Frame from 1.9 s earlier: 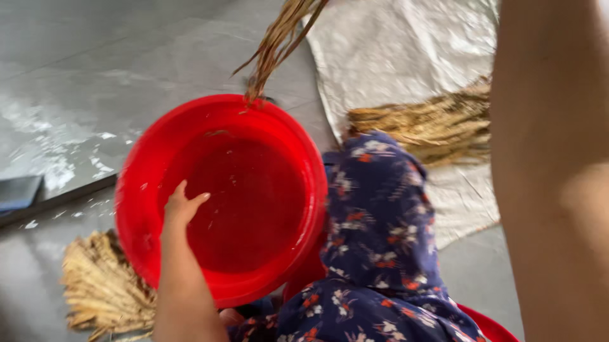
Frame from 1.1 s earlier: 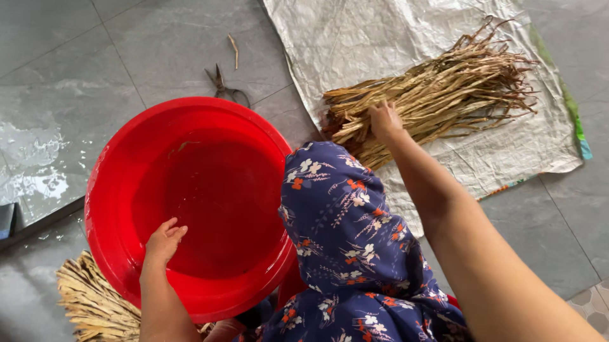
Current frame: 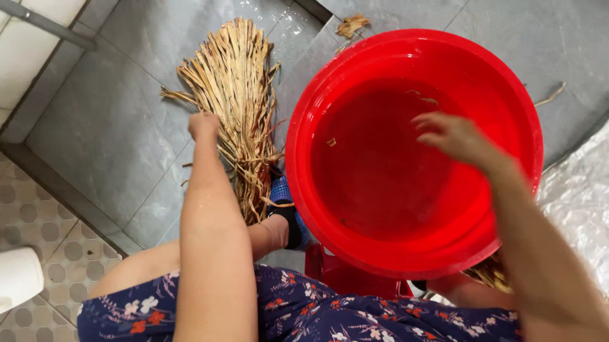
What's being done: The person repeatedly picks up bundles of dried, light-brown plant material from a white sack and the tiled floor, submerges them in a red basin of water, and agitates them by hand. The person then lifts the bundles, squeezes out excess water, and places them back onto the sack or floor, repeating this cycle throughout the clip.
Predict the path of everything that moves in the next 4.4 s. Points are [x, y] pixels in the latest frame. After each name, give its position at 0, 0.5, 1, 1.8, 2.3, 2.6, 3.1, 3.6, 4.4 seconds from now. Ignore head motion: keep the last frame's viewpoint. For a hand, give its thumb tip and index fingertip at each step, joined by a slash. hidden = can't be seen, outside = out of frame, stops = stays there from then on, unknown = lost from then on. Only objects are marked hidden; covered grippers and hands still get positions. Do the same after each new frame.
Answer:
bundle of dried light-brown plant stalks: hidden [236, 117] [230, 109] [280, 98] [361, 79] [526, 29] [401, 163] [379, 194] [372, 200]
left hand: [209, 114]/[207, 118] [263, 125]/[231, 114] [241, 120]/[229, 115] [290, 120]/[289, 109] [284, 128]/[286, 121] [263, 132]/[260, 139] [395, 132]/[404, 118] [370, 178]/[368, 177] [394, 119]/[401, 124]
right hand: [425, 140]/[419, 119] [351, 163]/[346, 154] [351, 163]/[348, 156] [298, 93]/[293, 85] [420, 14]/[395, 36] outside/[608, 13] [411, 152]/[408, 154] [414, 155]/[408, 154] [391, 125]/[407, 122]

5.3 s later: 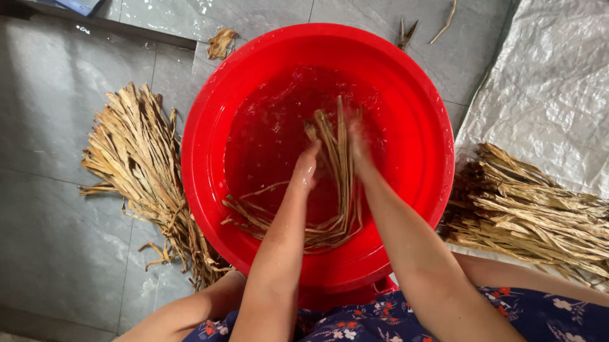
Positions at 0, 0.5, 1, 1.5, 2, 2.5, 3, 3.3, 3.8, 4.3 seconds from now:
bundle of dried light-brown plant stalks: [343, 220] [340, 220] [345, 213] [346, 216] [381, 111] [304, 144] [328, 169] [352, 167] [315, 191] [320, 203]
left hand: [317, 139]/[315, 140] [320, 134]/[322, 136] [312, 130]/[318, 129] [361, 197]/[344, 165] [299, 151]/[296, 136] [353, 189]/[349, 194] [290, 152]/[317, 160] [274, 105]/[285, 98] [283, 139]/[259, 140] [283, 144]/[292, 150]
right hand: [343, 122]/[338, 117] [325, 122]/[319, 123] [348, 117]/[338, 123] [343, 144]/[339, 145] [450, 38]/[435, 50] [349, 127]/[353, 127] [343, 113]/[345, 120] [373, 102]/[374, 98] [355, 154]/[358, 155] [340, 110]/[369, 88]

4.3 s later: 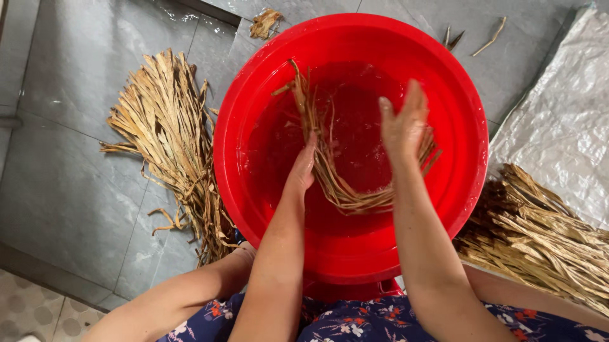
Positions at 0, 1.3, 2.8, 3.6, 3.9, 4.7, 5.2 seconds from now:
bundle of dried light-brown plant stalks: [339, 195] [372, 204] [335, 199] [344, 207] [329, 207] [299, 178] [307, 159]
left hand: [314, 130]/[318, 138] [306, 118]/[319, 115] [332, 144]/[335, 152] [360, 162]/[360, 151] [334, 157]/[339, 159] [297, 112]/[299, 114] [305, 146]/[271, 137]
right hand: [378, 104]/[412, 87] [310, 130]/[316, 111] [348, 130]/[341, 134] [380, 98]/[378, 110] [335, 125]/[337, 127] [323, 202]/[325, 197] [334, 174]/[339, 171]

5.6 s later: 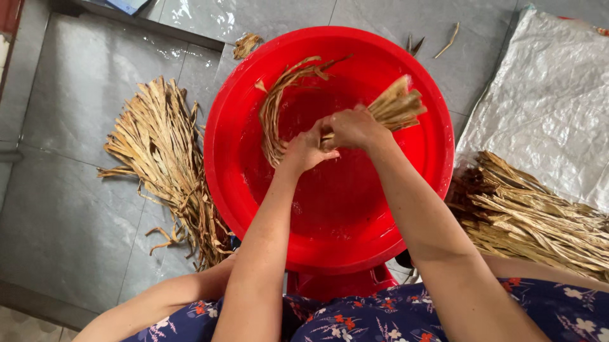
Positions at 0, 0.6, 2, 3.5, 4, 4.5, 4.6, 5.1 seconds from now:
bundle of dried light-brown plant stalks: [319, 143] [290, 196] [378, 242] [541, 56] outside outside outside outside
left hand: [334, 160]/[324, 120] [324, 176]/[319, 170] [443, 235]/[441, 204] [364, 178]/[355, 168] [322, 164]/[313, 143] [321, 181]/[315, 167] [322, 183]/[316, 168] [312, 174]/[307, 162]
right hand: [328, 149]/[328, 134] [342, 146]/[346, 148] [556, 174]/[537, 46] unknown

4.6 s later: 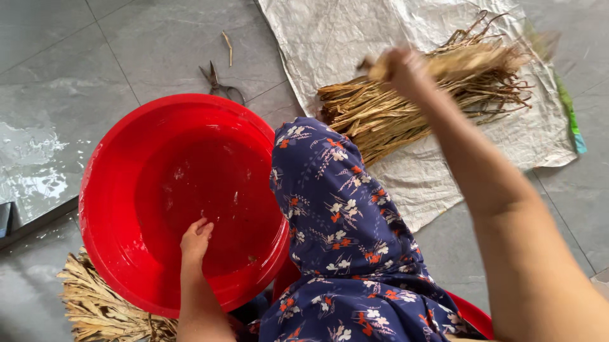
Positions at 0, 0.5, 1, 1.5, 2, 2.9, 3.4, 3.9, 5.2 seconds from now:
bundle of dried light-brown plant stalks: [462, 62] [407, 76] hidden hidden hidden hidden hidden hidden hidden
bundle of dried light-brown plant stalks: hidden hidden hidden hidden [141, 306] [101, 325] [76, 324] [92, 259] [198, 186]
left hand: [211, 225]/[204, 220] [204, 226]/[199, 221] [165, 222]/[150, 217] [104, 303]/[97, 314] [154, 291]/[144, 310] [108, 316]/[103, 320] [84, 309]/[83, 308] [114, 268]/[89, 260] [96, 276]/[85, 267]
right hand: [389, 68]/[388, 69] [339, 121]/[335, 100] [203, 94]/[183, 76] [160, 231]/[156, 230] [187, 228]/[187, 229] [187, 226]/[187, 228] [115, 264]/[113, 256] [57, 244]/[65, 240] [196, 185]/[198, 186]

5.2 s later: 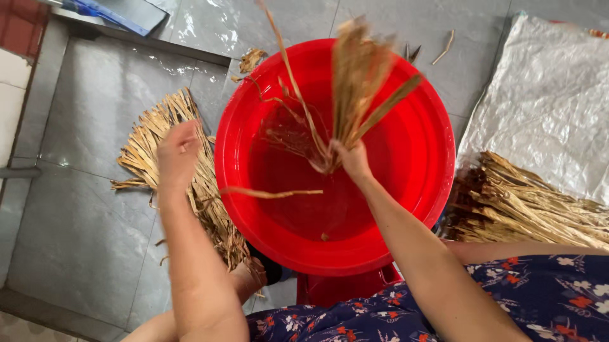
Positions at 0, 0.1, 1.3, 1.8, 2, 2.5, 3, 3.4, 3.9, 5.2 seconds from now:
bundle of dried light-brown plant stalks: [337, 147] [334, 165] [345, 208] [327, 222] [343, 214] [348, 216] [328, 218] [327, 224] [349, 216] [352, 208]
left hand: [207, 147]/[204, 131] [266, 140]/[269, 130] [322, 144]/[319, 149] [307, 142]/[317, 137] [324, 137]/[326, 138] [317, 141]/[316, 147] [302, 137]/[312, 133] [310, 136]/[312, 132] [312, 137]/[318, 148] [301, 98]/[307, 100]
right hand: [336, 146]/[336, 147] [330, 163]/[333, 165] [335, 143]/[342, 140] [310, 140]/[324, 123] [330, 131]/[335, 129] [343, 134]/[342, 134] [305, 135]/[313, 127] [318, 140]/[317, 142] [345, 129]/[341, 142] [338, 151]/[335, 151]

